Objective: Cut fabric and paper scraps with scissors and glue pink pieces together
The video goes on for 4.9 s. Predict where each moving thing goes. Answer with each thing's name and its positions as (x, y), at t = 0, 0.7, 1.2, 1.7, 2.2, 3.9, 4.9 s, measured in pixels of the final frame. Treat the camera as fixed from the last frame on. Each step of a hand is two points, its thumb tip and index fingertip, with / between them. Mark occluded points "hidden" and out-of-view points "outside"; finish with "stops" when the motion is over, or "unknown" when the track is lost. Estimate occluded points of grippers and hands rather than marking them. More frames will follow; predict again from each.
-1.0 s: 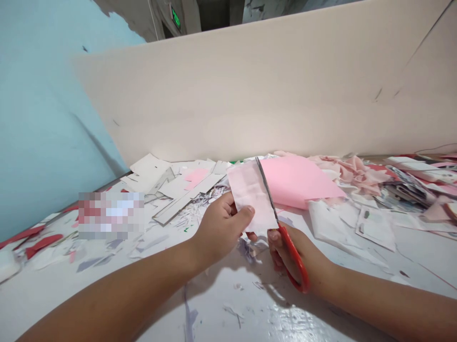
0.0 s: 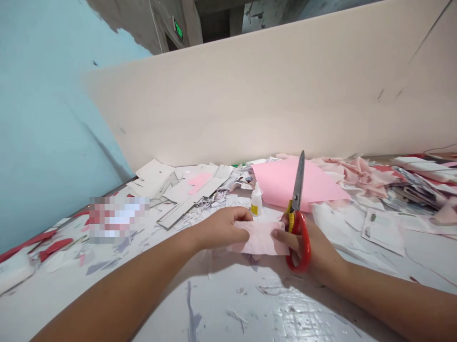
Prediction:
red and yellow handled scissors: (296, 217) (297, 223) (295, 226) (296, 227) (297, 229) hidden (295, 228)
small pink fabric and paper piece: (260, 237) (245, 191) (246, 183) (240, 178) stops
left hand: (244, 235)/(248, 228) (235, 199)/(234, 197) (235, 193)/(235, 193) (231, 184)/(226, 183) (234, 186)/(229, 187) stops
right hand: (272, 227)/(286, 228) (282, 233)/(276, 224) (277, 236)/(270, 222) unknown

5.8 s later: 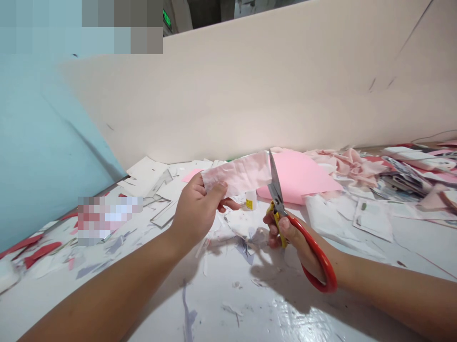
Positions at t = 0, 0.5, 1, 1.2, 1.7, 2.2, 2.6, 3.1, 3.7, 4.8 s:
red and yellow handled scissors: (288, 219) (288, 219) (289, 219) (289, 219) (287, 218) (286, 219) (286, 219) (286, 218) (285, 218) (276, 244)
small pink fabric and paper piece: (236, 175) (236, 175) (237, 175) (237, 175) (237, 174) (237, 174) (237, 174) (237, 175) (239, 176) (255, 215)
left hand: (226, 182)/(223, 184) (226, 181)/(222, 184) (225, 181)/(222, 184) (226, 181)/(221, 185) (223, 179)/(221, 180) (224, 179)/(220, 182) (225, 180)/(220, 183) (225, 180)/(221, 181) (226, 182)/(224, 183) (243, 215)/(253, 212)
right hand: (279, 217)/(267, 228) (279, 214)/(276, 232) (277, 216)/(281, 236) stops

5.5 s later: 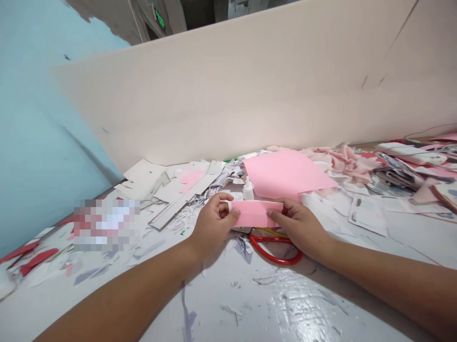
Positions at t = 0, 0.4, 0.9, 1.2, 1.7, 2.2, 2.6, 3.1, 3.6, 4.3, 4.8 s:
small pink fabric and paper piece: (256, 214) (258, 218) (258, 221) (257, 229) (261, 228) (269, 232) (268, 232) (269, 238) stops
left hand: (237, 209)/(232, 201) (238, 214)/(233, 207) (248, 220)/(246, 214) (252, 222)/(251, 220) (257, 229)/(254, 223) (256, 225)/(247, 217) (255, 227)/(244, 221) (256, 228)/(248, 214) (258, 230)/(249, 214) (256, 228)/(250, 219) (258, 231)/(251, 222)
right hand: (268, 209)/(267, 212) (268, 211)/(267, 214) (271, 205)/(275, 198) (266, 230)/(260, 217) (260, 228)/(262, 235) (259, 224)/(270, 235) (260, 225)/(272, 235) (263, 219)/(267, 230) (261, 219)/(270, 229) (262, 221)/(265, 225) (262, 220)/(267, 230)

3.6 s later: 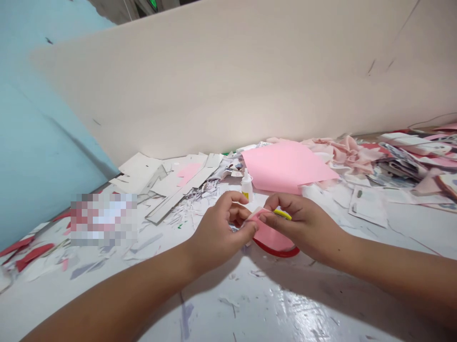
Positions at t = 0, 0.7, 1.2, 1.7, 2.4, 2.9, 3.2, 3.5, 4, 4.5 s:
small pink fabric and paper piece: (268, 231) (267, 228) (268, 231) (266, 236) (265, 241) (264, 238) (263, 240) (258, 233) (266, 239) (260, 231)
left hand: (256, 224)/(247, 207) (254, 221)/(248, 212) (257, 225)/(249, 216) (261, 222)/(255, 222) (260, 230)/(256, 222) (256, 219)/(254, 220) (253, 227)/(253, 229) (253, 219)/(250, 225) (262, 223)/(261, 228) (254, 218)/(251, 214)
right hand: (260, 212)/(269, 222) (261, 214)/(264, 218) (261, 213)/(266, 224) (260, 218)/(267, 228) (265, 225)/(272, 233) (269, 226)/(275, 236) (269, 232)/(272, 237) (266, 220)/(266, 215) (264, 226)/(273, 238) (262, 220)/(265, 231)

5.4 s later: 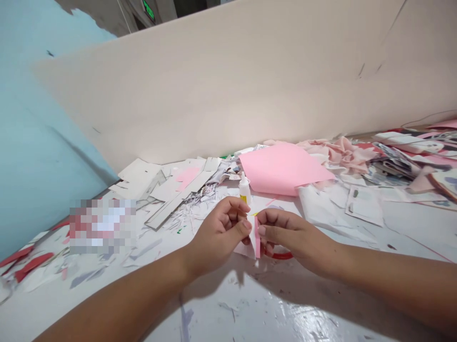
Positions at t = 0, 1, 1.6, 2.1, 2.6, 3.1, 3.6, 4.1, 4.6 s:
small pink fabric and paper piece: (252, 238) (256, 241) (259, 242) (270, 246) (272, 247) (257, 230) stops
small glue bottle with yellow label: (245, 191) (244, 189) (260, 180) (272, 188) (292, 203) (254, 171) (257, 179) (257, 173) (256, 178)
left hand: (251, 220)/(247, 214) (260, 224)/(249, 222) (261, 227)/(252, 223) (269, 230)/(259, 229) (271, 232)/(264, 229) (257, 207)/(246, 208) (255, 213)/(249, 213) stops
right hand: (255, 228)/(259, 237) (246, 199)/(249, 181) (259, 181)/(265, 162) unknown

